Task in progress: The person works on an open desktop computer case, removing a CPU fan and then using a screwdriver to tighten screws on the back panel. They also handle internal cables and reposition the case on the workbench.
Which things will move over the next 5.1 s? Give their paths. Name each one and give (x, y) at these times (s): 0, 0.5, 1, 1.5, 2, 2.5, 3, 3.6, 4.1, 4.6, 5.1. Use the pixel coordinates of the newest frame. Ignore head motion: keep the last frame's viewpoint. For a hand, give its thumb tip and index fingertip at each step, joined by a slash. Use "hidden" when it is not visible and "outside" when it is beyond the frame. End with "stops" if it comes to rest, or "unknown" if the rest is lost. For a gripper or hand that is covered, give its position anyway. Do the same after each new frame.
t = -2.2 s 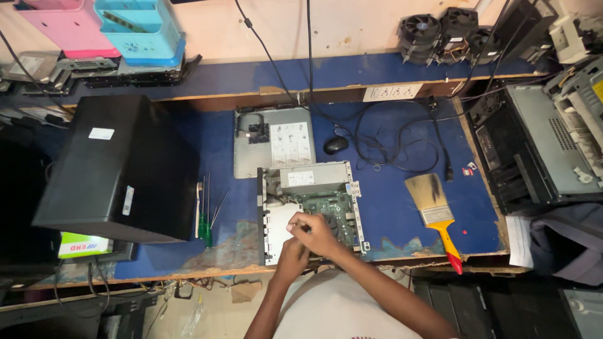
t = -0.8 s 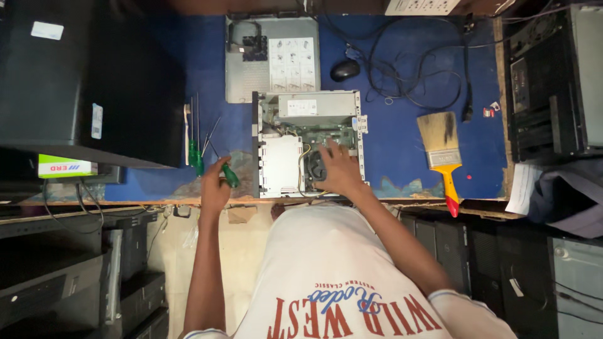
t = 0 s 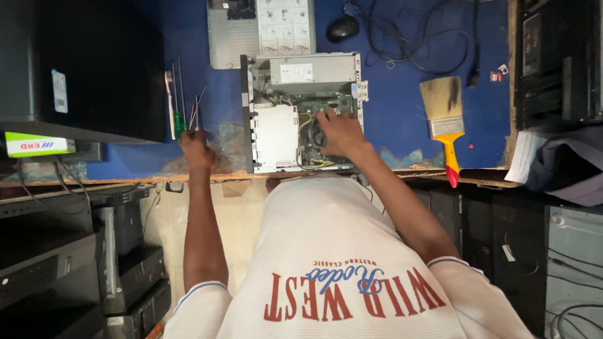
CPU fan with round heatsink: (328, 135) (327, 137) (324, 139) (324, 137) (323, 139) (323, 139) (331, 135) (338, 108) (359, 122) (360, 125) (331, 136)
left hand: (204, 148)/(206, 134) (202, 146)/(202, 130) (226, 137)/(217, 117) (295, 135)/(291, 114) (298, 141)/(295, 121) (298, 140)/(295, 121) (298, 140)/(295, 121) (296, 141)/(295, 122) (297, 142)/(294, 122) (297, 142)/(295, 123) (337, 168)/(316, 107)
right hand: (325, 153)/(320, 114) (309, 151)/(310, 127) (309, 163)/(306, 155) (312, 159)/(310, 155) (313, 161)/(313, 158) (308, 163)/(307, 152) (330, 156)/(322, 114) (341, 134)/(341, 91) (389, 121)/(356, 107) (395, 120)/(352, 105) (352, 127)/(333, 123)

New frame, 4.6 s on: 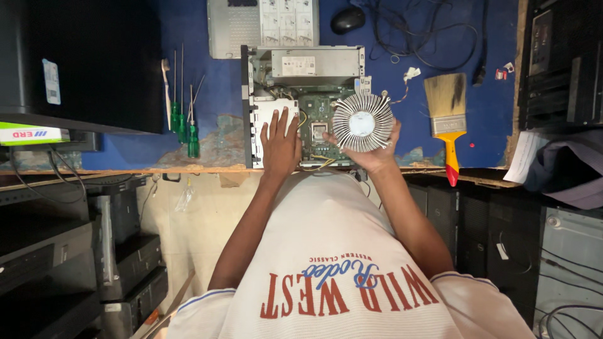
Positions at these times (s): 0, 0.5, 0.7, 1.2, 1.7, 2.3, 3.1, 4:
CPU fan with round heatsink: (363, 122) (332, 133) (333, 129) (238, 11) outside outside stops
left hand: (296, 137)/(296, 117) (337, 165)/(317, 102) (334, 156)/(322, 100) (243, 44)/outside outside outside (261, 1)/outside outside
right hand: (399, 118)/(355, 100) (354, 123)/(334, 118) (358, 118)/(334, 114) (354, 109)/(380, 88) (353, 98)/(378, 81) (353, 94)/(375, 77) stops

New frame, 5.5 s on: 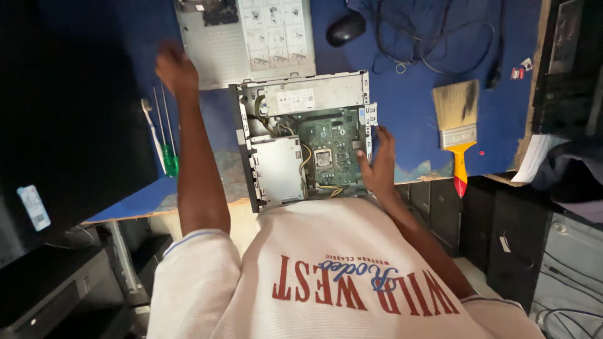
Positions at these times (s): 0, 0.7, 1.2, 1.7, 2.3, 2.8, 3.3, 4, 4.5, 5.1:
open desktop computer case: (305, 139) (309, 151) (318, 196) stops
green-handled screwdriver: (192, 175) (192, 175) (192, 175) (192, 175) (192, 175) (192, 175) (192, 175) (192, 175) (192, 175) (202, 164)
left hand: (182, 54)/(178, 47) (240, 158)/(228, 147) outside outside (277, 308)/(244, 257) (278, 180)/(260, 160) (278, 181)/(260, 161) (277, 180)/(259, 161) (203, 184)/(179, 186) (225, 191)/(216, 191)
right hand: (360, 149)/(378, 128) (367, 154)/(394, 133) (551, 248)/outside outside (399, 229)/(391, 212) (328, 194)/(330, 186) (328, 194)/(330, 189) (328, 195)/(330, 190) (328, 194)/(331, 189) (328, 197)/(327, 183)

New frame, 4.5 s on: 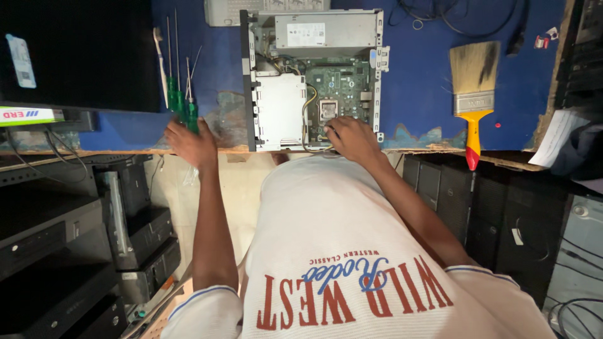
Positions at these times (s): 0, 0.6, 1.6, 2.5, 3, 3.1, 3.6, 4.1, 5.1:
open desktop computer case: (313, 81) (313, 81) (317, 75) (356, 101) (325, 83) (324, 81) (320, 72) (319, 83) (321, 93)
green-handled screwdriver: (191, 105) (203, 91) (429, 160) (469, 110) (430, 119) (435, 116) (418, 117) (415, 127) (498, 93)
left hand: (203, 119)/(178, 116) (224, 121)/(215, 123) (381, 95)/(372, 83) (371, 130)/(351, 134) (332, 65)/(305, 63) (330, 57)/(301, 56) (329, 106)/(329, 25) (320, 120)/(328, 42) (327, 127)/(330, 42)
right hand: (329, 129)/(332, 128) (327, 128)/(327, 112) (422, 153)/(427, 155) (450, 96)/(448, 95) (412, 106)/(411, 108) (415, 105)/(415, 105) (388, 108)/(419, 83) (395, 117)/(420, 104) (593, 123)/(477, 102)

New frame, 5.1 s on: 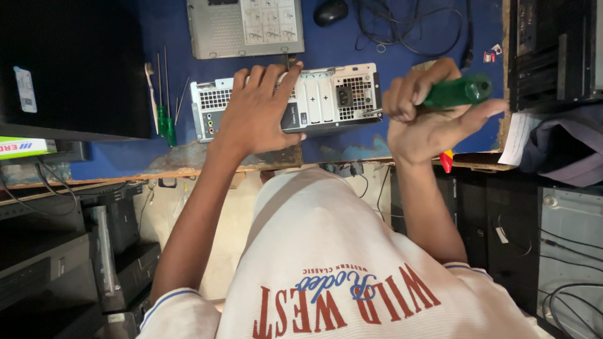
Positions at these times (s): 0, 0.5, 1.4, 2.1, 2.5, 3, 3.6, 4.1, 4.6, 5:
green-handled screwdriver: (438, 96) (388, 80) (389, 79) (396, 74) (410, 74) (409, 74) (405, 79) (414, 80) stops
right hand: (513, 113)/(422, 105) (433, 52)/(386, 89) (406, 34)/(395, 48) (427, 58)/(410, 37) (441, 66)/(431, 32) (448, 69)/(438, 35) (435, 66)/(444, 47) (446, 84)/(433, 43) (438, 91)/(433, 44) (450, 75)/(443, 40)

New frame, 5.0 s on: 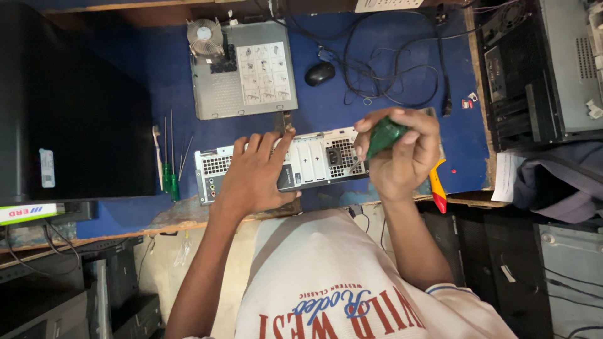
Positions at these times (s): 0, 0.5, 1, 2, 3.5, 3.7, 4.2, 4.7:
green-handled screwdriver: (379, 142) (381, 141) (382, 145) (383, 143) (379, 139) (380, 139) (399, 146) (487, 150)
left hand: (295, 197)/(288, 130) (295, 197)/(289, 131) (296, 198)/(289, 131) (296, 197)/(289, 130) (339, 183)/(337, 156) (339, 183)/(337, 156) (348, 179)/(346, 172) (164, 137)/(159, 132)
right hand: (404, 140)/(397, 112) (410, 139)/(396, 113) (402, 145)/(397, 122) (402, 143)/(404, 113) (405, 147)/(404, 110) (385, 153)/(398, 108) (433, 143)/(431, 107) (544, 152)/(560, 113)

